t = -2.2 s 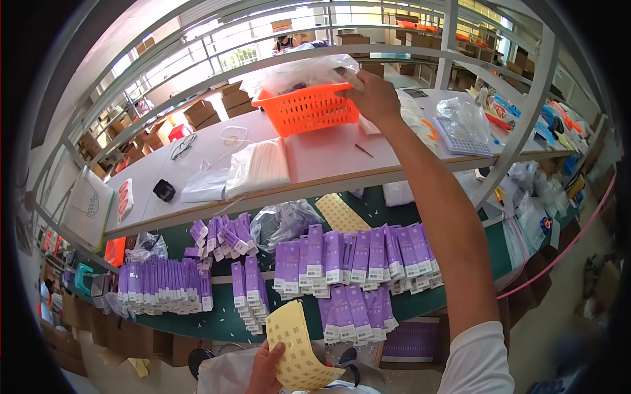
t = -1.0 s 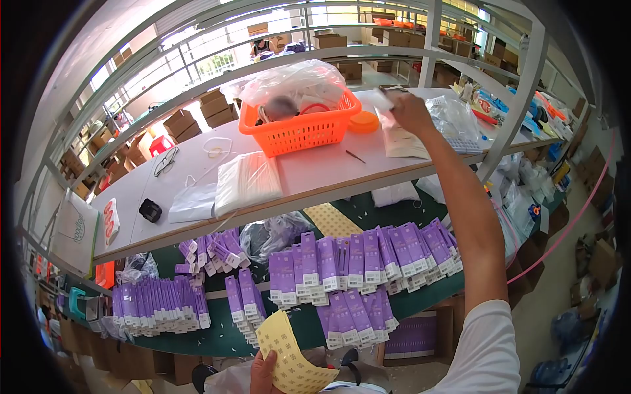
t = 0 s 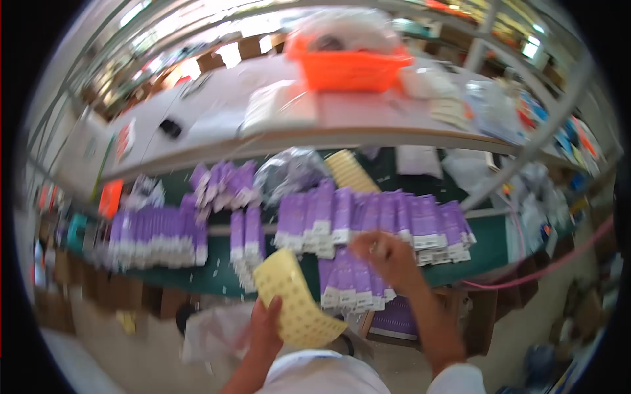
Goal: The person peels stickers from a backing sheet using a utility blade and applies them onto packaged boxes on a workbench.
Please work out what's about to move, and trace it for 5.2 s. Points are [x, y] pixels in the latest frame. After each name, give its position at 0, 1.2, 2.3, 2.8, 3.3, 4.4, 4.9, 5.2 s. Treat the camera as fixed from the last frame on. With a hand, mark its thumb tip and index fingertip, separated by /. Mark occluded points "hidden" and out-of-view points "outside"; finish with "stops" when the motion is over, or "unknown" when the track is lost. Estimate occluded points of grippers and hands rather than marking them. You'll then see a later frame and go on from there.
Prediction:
yellow sticker backing sheet: [294, 305] [214, 273] [219, 276] [220, 293] [232, 299] [226, 299] [219, 285] [222, 281]
metal utility blade: [377, 248] [268, 305] [278, 286] [232, 300] [232, 297] [240, 277] [237, 266] [237, 266]
left hand: [278, 298]/[279, 289] [206, 259]/[207, 253] [213, 268]/[212, 262] [216, 295]/[218, 287] [228, 302]/[233, 296] [221, 301]/[223, 292] [215, 287]/[224, 261] [218, 283]/[228, 258]
right hand: [360, 249]/[359, 242] [262, 310]/[262, 303] [279, 282]/[276, 278] [233, 304]/[233, 296] [237, 302]/[232, 295] [245, 283]/[237, 277] [241, 269]/[236, 263] [241, 270]/[236, 263]

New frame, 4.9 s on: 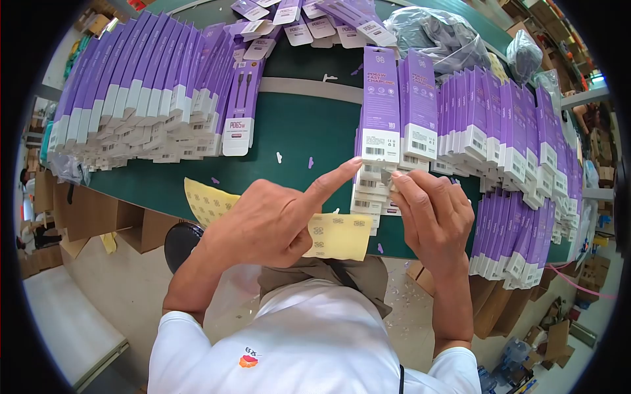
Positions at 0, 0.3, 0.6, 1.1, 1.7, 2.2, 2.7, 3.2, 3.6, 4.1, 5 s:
yellow sticker backing sheet: [314, 232] [323, 219] [328, 211] [338, 221] [376, 242] [382, 240] [385, 255] [386, 253] [387, 242] [393, 247] [387, 253]
metal utility blade: [391, 181] [389, 180] [387, 179] [422, 224] [379, 232] [386, 223] [436, 177] [427, 174] [413, 231] [389, 245] [427, 191]
left hand: [289, 231]/[348, 159] [299, 220]/[363, 150] [308, 210]/[374, 152] [305, 222]/[330, 169] [361, 258]/[371, 220] [367, 256]/[378, 221] [359, 262]/[372, 233] [362, 262]/[374, 233] [370, 252]/[379, 230] [381, 260]/[391, 240] [369, 257]/[380, 236]
right hand: [395, 192]/[401, 175] [393, 192]/[399, 173] [393, 190]/[398, 171] [419, 229]/[432, 218] [384, 243]/[390, 232] [392, 238]/[388, 216] [440, 189]/[439, 167] [439, 186]/[431, 157] [418, 240]/[420, 225] [399, 256]/[397, 240] [428, 199]/[428, 177]

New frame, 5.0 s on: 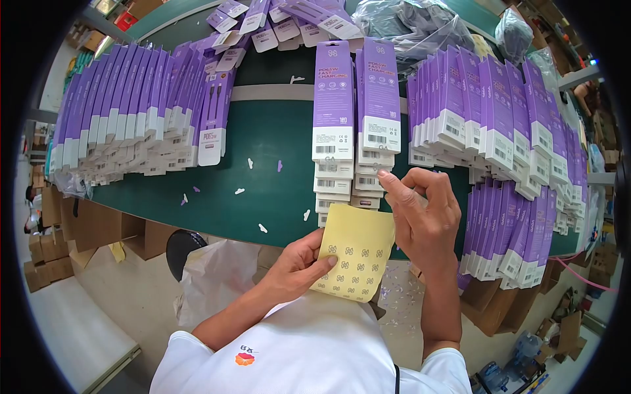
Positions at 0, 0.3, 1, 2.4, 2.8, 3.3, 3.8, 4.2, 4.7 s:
yellow sticker backing sheet: [355, 254] [354, 254] [356, 240] [351, 235] stops
metal utility blade: [389, 187] [389, 186] [406, 196] [402, 214] [395, 215] [392, 210] [405, 213] [384, 206] [394, 183]
left hand: [335, 258]/[348, 236] [334, 258]/[348, 235] [340, 245]/[353, 166] [332, 243]/[356, 167] stops
right hand: [394, 196]/[386, 172] [399, 196]/[387, 171] [403, 198]/[395, 174] [397, 184]/[398, 177] [388, 187]/[387, 175] [391, 188]/[388, 173] [398, 189]/[393, 171] [381, 180]/[381, 173] [376, 160]/[385, 153]

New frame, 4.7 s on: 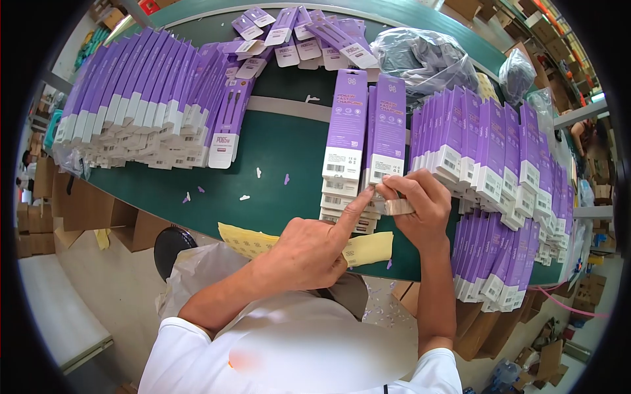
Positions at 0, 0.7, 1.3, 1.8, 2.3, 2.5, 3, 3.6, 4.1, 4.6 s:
yellow sticker backing sheet: [351, 250] [309, 277] [292, 237] [301, 259] [324, 264] [327, 264] [323, 264] [324, 265] [311, 265] [303, 257]
metal utility blade: [394, 207] [343, 200] [302, 267] [302, 276] [311, 282] [313, 281] [313, 279] [310, 278] [336, 252] [349, 216]
left hand: [332, 257]/[362, 188] [285, 279]/[305, 254] [271, 243]/[285, 227] [278, 273]/[300, 258] [298, 281]/[317, 267] [301, 282]/[320, 268] [298, 279]/[318, 263] [297, 281]/[318, 264] [287, 272]/[303, 257] [275, 267]/[291, 249]
right hand: [380, 185]/[390, 180] [341, 179]/[352, 178] [298, 273]/[308, 250] [301, 283]/[309, 279] [315, 289]/[318, 282] [319, 289]/[321, 280] [317, 287]/[319, 279] [315, 286]/[316, 277] [342, 263]/[338, 250] [352, 220]/[346, 205]

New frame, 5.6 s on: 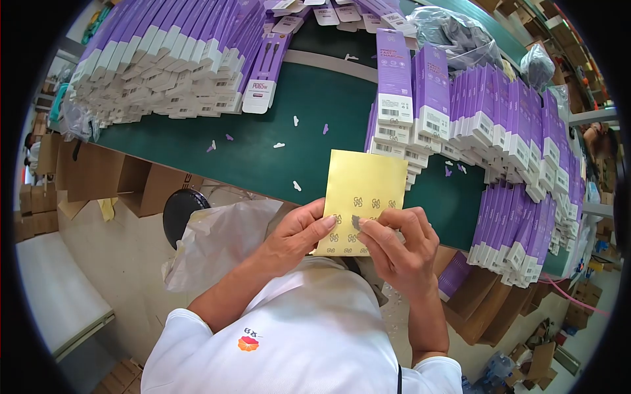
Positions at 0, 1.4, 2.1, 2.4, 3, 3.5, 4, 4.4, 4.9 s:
yellow sticker backing sheet: [363, 203] [342, 209] [349, 210] [351, 210] [349, 212] [327, 209] [321, 210] stops
metal utility blade: [358, 224] [390, 171] [373, 223] [370, 220] [366, 220] [392, 200] [389, 181] [394, 200] [382, 192]
left hand: [330, 217]/[347, 205] [312, 212]/[329, 205] [316, 208]/[335, 196] [335, 227]/[344, 207] [333, 227]/[343, 211] [310, 223]/[315, 202] [303, 224]/[310, 204] stops
right hand: [364, 234]/[367, 221] [396, 179]/[395, 157] [376, 231]/[380, 221] [374, 229]/[377, 218] [370, 229]/[373, 216] [391, 207]/[395, 190] [390, 187]/[391, 170] [382, 199]/[391, 173] [394, 171]/[391, 167]

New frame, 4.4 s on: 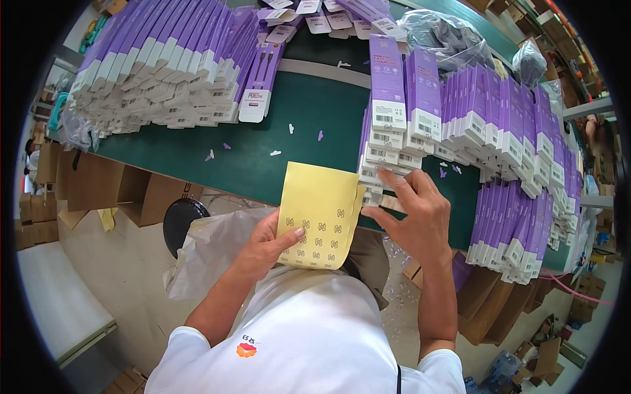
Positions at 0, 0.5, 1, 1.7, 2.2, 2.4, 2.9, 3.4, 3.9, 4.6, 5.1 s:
yellow sticker backing sheet: [317, 217] [315, 215] [314, 214] [303, 209] [287, 197] [290, 198] [318, 212] [337, 212] [336, 217] [303, 212] [316, 215]
metal utility blade: [388, 202] [377, 195] [384, 181] [385, 158] [385, 173] [377, 200] [332, 224] [345, 233] [353, 223] [380, 196] [362, 217]
purple and white packaged box: [386, 83] [386, 83] [386, 83] [386, 83] [374, 73] stops
left hand: [302, 230]/[308, 210] [298, 230]/[304, 209] [297, 227]/[303, 207] [287, 222]/[292, 199] [268, 209]/[277, 187] [273, 207]/[280, 184] [307, 221]/[315, 201] [325, 234]/[337, 224] [320, 241]/[330, 227] [288, 229]/[298, 216] [301, 231]/[311, 215]
right hand: [377, 202]/[385, 176] [388, 174]/[385, 170] [391, 163]/[390, 158] [390, 146]/[390, 139] [390, 163]/[386, 143] [364, 180]/[376, 166] [335, 238]/[340, 227] [349, 246]/[355, 232] [358, 241]/[359, 225] [382, 203]/[381, 187] [369, 230]/[371, 212]

